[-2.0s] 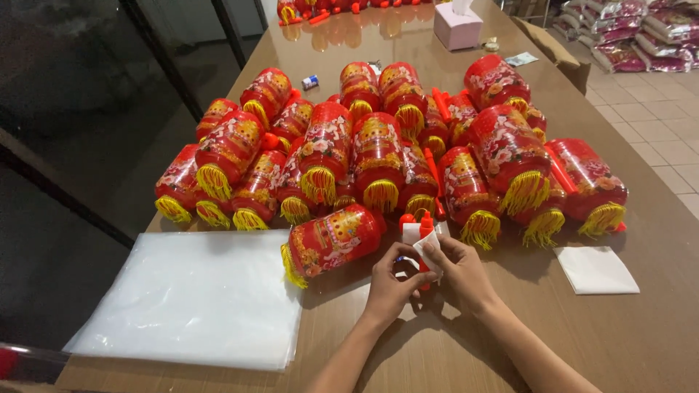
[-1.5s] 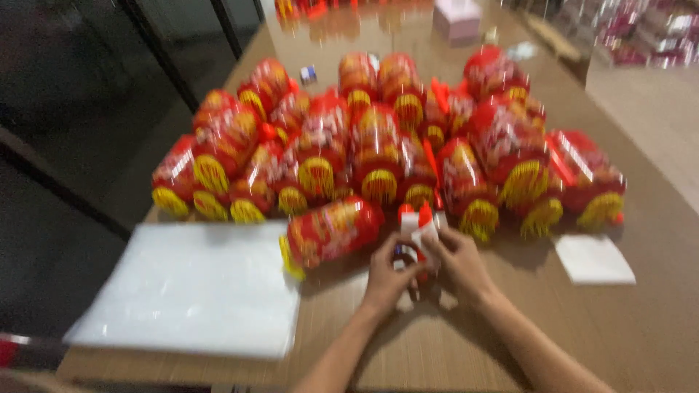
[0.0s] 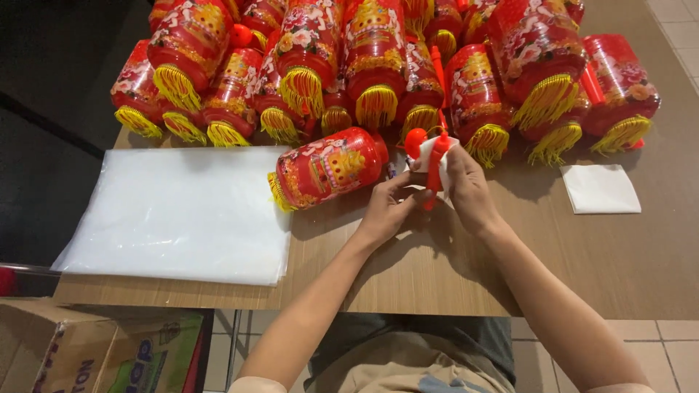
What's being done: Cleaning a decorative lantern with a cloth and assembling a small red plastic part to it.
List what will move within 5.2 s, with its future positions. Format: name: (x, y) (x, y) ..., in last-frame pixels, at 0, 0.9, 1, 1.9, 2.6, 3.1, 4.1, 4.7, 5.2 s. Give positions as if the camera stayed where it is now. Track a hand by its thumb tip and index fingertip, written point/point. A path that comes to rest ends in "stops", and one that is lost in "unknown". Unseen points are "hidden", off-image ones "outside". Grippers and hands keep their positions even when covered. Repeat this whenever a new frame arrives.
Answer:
red plastic handle tube: (435, 175) (434, 168) (434, 169) (413, 171) (410, 174) (407, 174) (420, 161) (433, 150) (419, 170)
small red handle cap with wire: (442, 142) (443, 134) (441, 135) (394, 165) (393, 171) (391, 172) (387, 159) (394, 166) (400, 166)
white wiping tissue: (430, 159) (435, 167) (435, 168) (428, 172) (422, 175) (423, 177) (451, 165) (472, 137) (432, 160)
left hand: (434, 189)/(434, 182) (428, 179)/(431, 170) (428, 181)/(424, 167) (402, 167)/(401, 154) (415, 172)/(407, 165) (411, 172)/(401, 183) (398, 164)/(393, 143) (405, 172)/(397, 152) (412, 173)/(409, 155)
right hand: (449, 143)/(427, 161) (428, 152)/(426, 161) (423, 157)/(424, 155) (413, 182)/(411, 164) (410, 182)/(409, 161) (418, 180)/(413, 172) (442, 172)/(439, 155) (460, 143)/(469, 139) (428, 159)/(424, 154)

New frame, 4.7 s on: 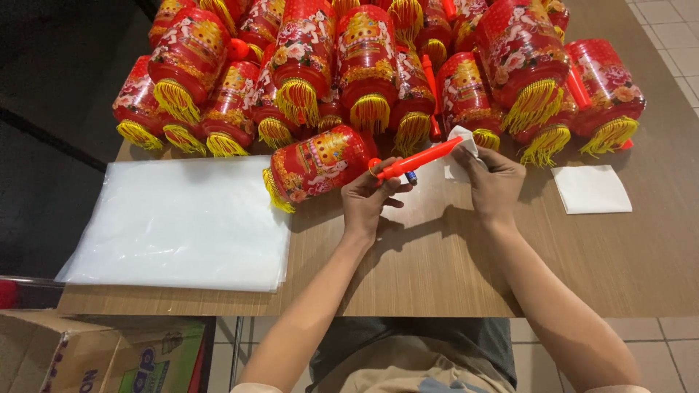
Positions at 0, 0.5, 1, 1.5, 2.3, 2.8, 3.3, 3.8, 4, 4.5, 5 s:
red plastic handle tube: (426, 156) (413, 175) (412, 171) (403, 174) (425, 196) (438, 211) (414, 176) (427, 179) (426, 186) (419, 194) (415, 190)
small red handle cap with wire: (389, 172) (395, 172) (381, 162) (387, 172) (398, 168) (386, 166) (374, 163) (391, 176) (392, 183) (392, 194) (388, 192)
white wiping tissue: (463, 142) (424, 166) (428, 178) (412, 182) (443, 154) (417, 189) (458, 170) (462, 169) (463, 168) stops
left hand: (400, 178)/(391, 158) (406, 179)/(403, 161) (385, 168)/(383, 149) (403, 178)/(394, 166) (403, 177)/(401, 156) (417, 196)/(401, 164) (382, 170)/(349, 138) (404, 180)/(389, 163) (406, 187)/(397, 171) (403, 204)/(387, 196) (399, 202)/(384, 193)
right hand: (452, 148)/(461, 144) (421, 165)/(417, 160) (432, 173)/(423, 169) (410, 185)/(407, 168) (445, 168)/(449, 155) (414, 189)/(418, 177) (453, 175)/(456, 153) (422, 183)/(416, 162) (431, 180)/(417, 177) (416, 198)/(412, 183) (420, 188)/(414, 179)

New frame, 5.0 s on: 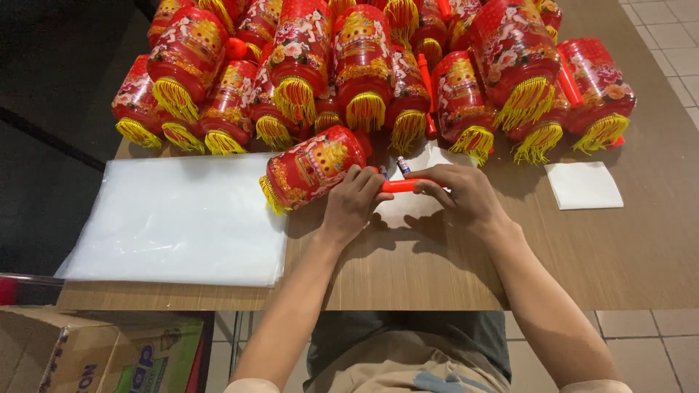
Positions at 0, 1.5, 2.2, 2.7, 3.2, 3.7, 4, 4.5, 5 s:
red plastic handle tube: (411, 186) (413, 185) (419, 178) (410, 181) (388, 176) (393, 176) (389, 175) (378, 164) (385, 169)
small red handle cap with wire: (383, 187) (384, 187) (383, 185) (413, 199) stops
blue and silver battery: (403, 166) (403, 166) (403, 166) (403, 166) (416, 152) (429, 138) (420, 146) hidden hidden
blue and silver battery: (383, 171) (383, 171) (383, 171) hidden hidden hidden hidden hidden (411, 153)
left hand: (394, 197)/(380, 188) (396, 196)/(378, 192) (395, 193)/(378, 189) (414, 222)/(400, 181) (390, 186)/(388, 168) (391, 186)/(391, 167) (391, 186)/(390, 165) (383, 180)/(375, 159) (385, 182)/(382, 161)
right hand: (415, 183)/(409, 175) (410, 191)/(411, 174) (414, 184)/(410, 165) (407, 180)/(421, 153) (402, 174)/(411, 161) (429, 148)/(446, 119) (413, 158)/(428, 129) (390, 186)/(391, 167) (404, 173)/(409, 135)

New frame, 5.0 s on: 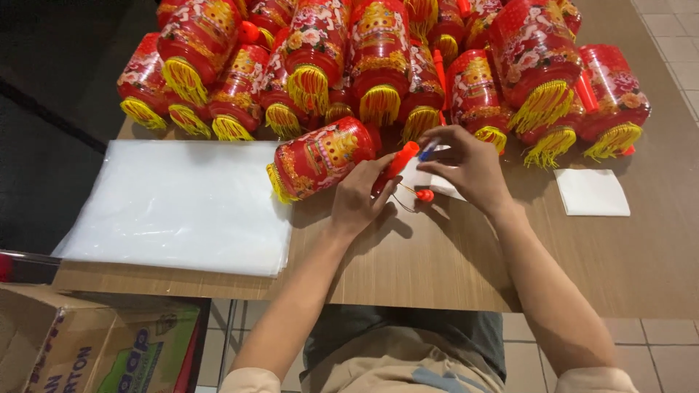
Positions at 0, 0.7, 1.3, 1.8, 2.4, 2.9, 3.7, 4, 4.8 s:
red plastic handle tube: (398, 165) (422, 177) (451, 164) (442, 186) (435, 190) (432, 192) (433, 184) (430, 188) (425, 183)
small red handle cap with wire: (425, 195) (425, 195) (407, 175) (414, 178) (407, 185) (407, 188) (405, 182) (405, 184) (401, 180)
left hand: (396, 179)/(394, 157) (424, 213)/(408, 163) (412, 181)/(415, 170) (411, 184)/(417, 173) (417, 193)/(419, 180) (416, 195)/(420, 184) (411, 189)/(415, 177) (412, 193)/(416, 180) (409, 185)/(411, 176)
right hand: (417, 170)/(425, 131) (423, 181)/(434, 135) (455, 172)/(450, 141) (427, 191)/(431, 172) (423, 194)/(430, 178) (408, 208)/(415, 187) (422, 192)/(428, 177) (422, 190)/(428, 182) (428, 180)/(426, 182)

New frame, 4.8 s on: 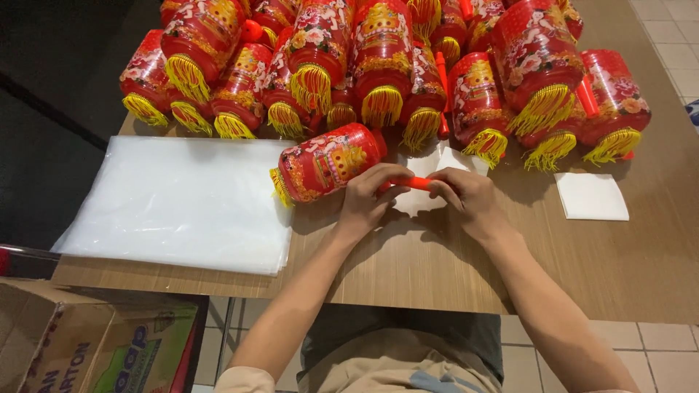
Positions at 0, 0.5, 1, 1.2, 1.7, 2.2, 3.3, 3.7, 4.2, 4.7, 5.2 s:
right hand: (429, 181)/(427, 183) (420, 197)/(427, 175) (425, 189)/(425, 189) (425, 205)/(429, 180) (425, 194)/(432, 183) (422, 193)/(425, 182) (423, 195)/(431, 184) (422, 195)/(434, 183) (433, 192)/(440, 177) (429, 195)/(435, 173) (430, 194)/(429, 197)

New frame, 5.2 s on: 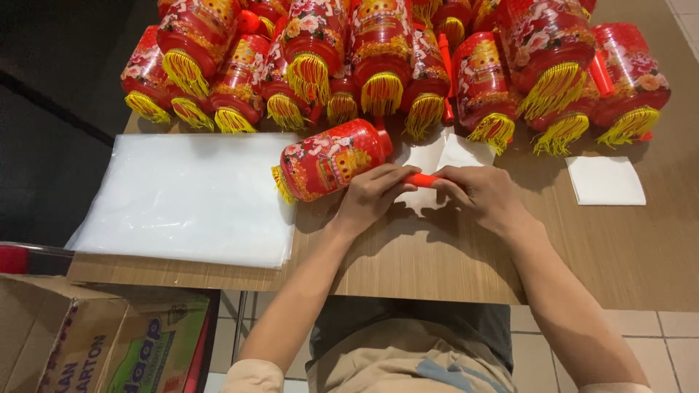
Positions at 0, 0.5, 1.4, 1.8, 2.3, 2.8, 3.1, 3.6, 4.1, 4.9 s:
left hand: (413, 184)/(417, 169) (414, 184)/(420, 168) (414, 181)/(420, 160) (411, 187)/(417, 174) (414, 183)/(423, 159) (411, 178)/(416, 168) (418, 177)/(423, 172) (420, 181)/(428, 158) (421, 182)/(426, 173) (423, 188)/(429, 167)
right hand: (434, 183)/(433, 185) (435, 182)/(440, 193) (433, 184)/(434, 165) (432, 189)/(432, 193) (433, 187)/(427, 168) (429, 188)/(435, 185) (432, 180)/(431, 201) (437, 189)/(434, 170) (429, 182)/(422, 195) (428, 192)/(435, 188)

